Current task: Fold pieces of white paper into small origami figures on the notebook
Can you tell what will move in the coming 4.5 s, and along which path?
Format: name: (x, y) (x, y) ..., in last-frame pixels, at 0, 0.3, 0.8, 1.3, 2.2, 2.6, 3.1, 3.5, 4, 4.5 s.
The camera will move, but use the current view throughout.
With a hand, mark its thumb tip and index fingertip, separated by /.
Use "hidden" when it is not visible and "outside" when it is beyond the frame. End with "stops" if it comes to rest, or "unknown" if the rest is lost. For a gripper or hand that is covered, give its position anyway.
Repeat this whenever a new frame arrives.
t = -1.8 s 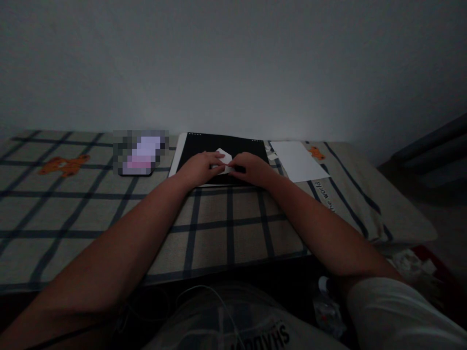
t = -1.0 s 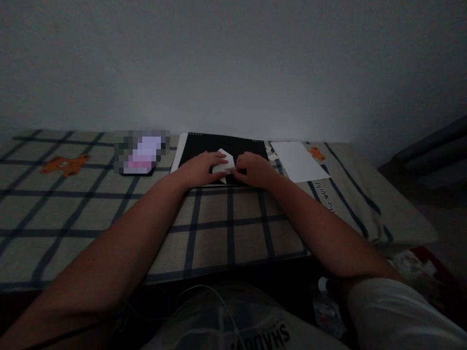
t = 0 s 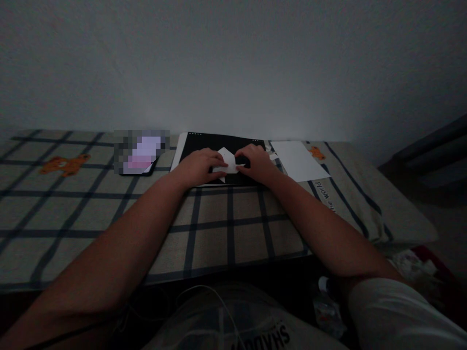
left hand: (223, 174)/(226, 168) (223, 173)/(227, 165) (222, 173)/(226, 163) (223, 172)/(228, 164) (225, 170)/(225, 169) (223, 167)/(222, 166) (223, 167)/(223, 159) (221, 166)/(225, 163) stops
right hand: (238, 166)/(235, 159) (236, 168)/(234, 170) (234, 170)/(232, 171) (235, 170)/(231, 170) (240, 171)/(236, 173) (232, 175)/(226, 179) (240, 168)/(231, 168) (242, 165)/(229, 164) (238, 170)/(230, 168) (235, 177)/(229, 168)

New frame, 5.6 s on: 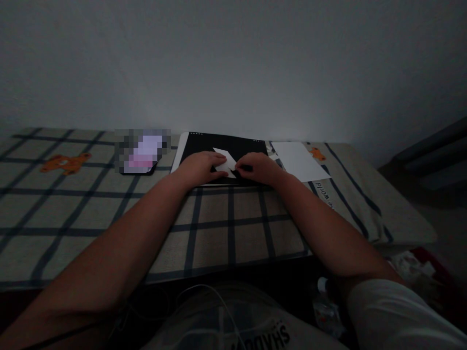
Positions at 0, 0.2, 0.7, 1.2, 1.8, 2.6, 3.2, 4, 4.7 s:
left hand: (225, 174)/(227, 162) (226, 175)/(229, 166) (227, 177)/(231, 162) (228, 176)/(231, 170) (228, 176)/(229, 168) (228, 175)/(229, 167) (227, 176)/(229, 168) (236, 188)/(235, 168) (224, 183)/(226, 177)
right hand: (239, 171)/(236, 173) (242, 167)/(239, 168) (247, 162)/(248, 165) (247, 161)/(247, 164) (239, 169)/(239, 172) (239, 170)/(244, 172) (236, 171)/(239, 174) (240, 167)/(242, 172) (241, 177)/(239, 172)

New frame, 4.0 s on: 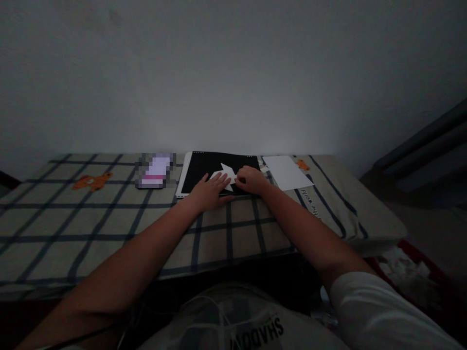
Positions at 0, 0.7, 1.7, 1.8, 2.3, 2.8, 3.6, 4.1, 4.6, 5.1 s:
white origami pinwheel: (227, 176) (228, 179) (235, 180) (235, 180) (235, 179) (225, 176) (229, 165) (264, 157) (283, 168) (281, 165)
white square paper sheet: (287, 172) (287, 172) (288, 171) (286, 171) (293, 169) (250, 152) (230, 178) (232, 171) stops
left hand: (234, 197)/(232, 180) (224, 193)/(225, 187) (236, 192)/(242, 186) (233, 194)/(242, 185) (232, 191)/(229, 190) (217, 186)/(214, 187) (221, 170)/(221, 163) (246, 191)/(248, 168) (244, 196)/(240, 185) (244, 196)/(241, 185)
right hand: (237, 179)/(238, 183) (238, 187)/(236, 183) (279, 187)/(282, 187) (280, 187)/(283, 186) (296, 180)/(292, 176) (255, 174)/(251, 164) (240, 165)/(235, 173) (271, 165)/(269, 162) (288, 171)/(297, 160) (273, 173)/(274, 174)

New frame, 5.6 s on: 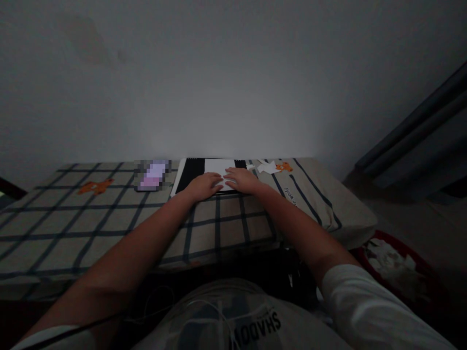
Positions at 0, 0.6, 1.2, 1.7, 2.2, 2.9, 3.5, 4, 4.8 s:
left hand: (223, 186)/(224, 181) (215, 198)/(219, 187) (214, 195)/(216, 183) (213, 185)/(212, 189) (210, 182)/(211, 178) (214, 187)/(219, 177) (213, 189)/(216, 187) (213, 191)/(217, 190) (209, 179)/(209, 183)
right hand: (227, 183)/(224, 177) (226, 196)/(221, 185) (232, 190)/(227, 189) (226, 189)/(226, 188) (227, 182)/(228, 184) (231, 176)/(232, 178) (233, 176)/(232, 178) (237, 181)/(236, 173) (234, 178)/(229, 177)

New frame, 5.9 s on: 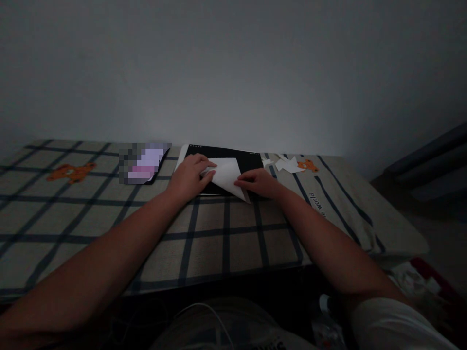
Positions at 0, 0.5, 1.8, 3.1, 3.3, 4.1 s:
left hand: (213, 172)/(216, 167) (227, 193)/(232, 175) (224, 184)/(225, 176) (225, 185)/(228, 176) (226, 185)/(230, 177) (229, 185)/(232, 178)
right hand: (234, 183)/(237, 189) (241, 174)/(240, 180) (238, 182)/(232, 171) (238, 182)/(229, 164) (238, 183)/(231, 160) (238, 183)/(232, 158)

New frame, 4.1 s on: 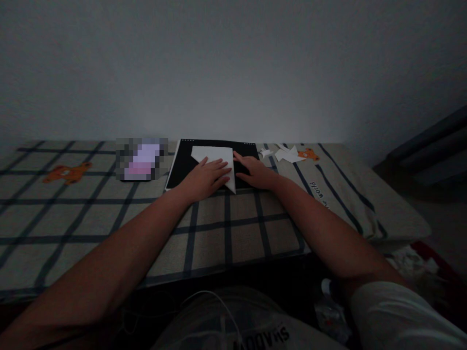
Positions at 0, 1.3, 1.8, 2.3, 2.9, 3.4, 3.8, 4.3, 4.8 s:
left hand: (228, 178)/(231, 171) (224, 175)/(225, 169) (227, 178)/(229, 170) (230, 178)/(232, 168) (230, 179)/(233, 170) (230, 179)/(233, 169) (226, 174)/(227, 166) (224, 173)/(223, 164) (231, 184)/(233, 176)
right hand: (238, 176)/(230, 151) (233, 173)/(229, 167) (236, 172)/(230, 164) (237, 172)/(231, 163) (237, 172)/(232, 162) (237, 172)/(231, 164) (237, 171)/(230, 165) (230, 181)/(227, 179) (240, 170)/(229, 161)

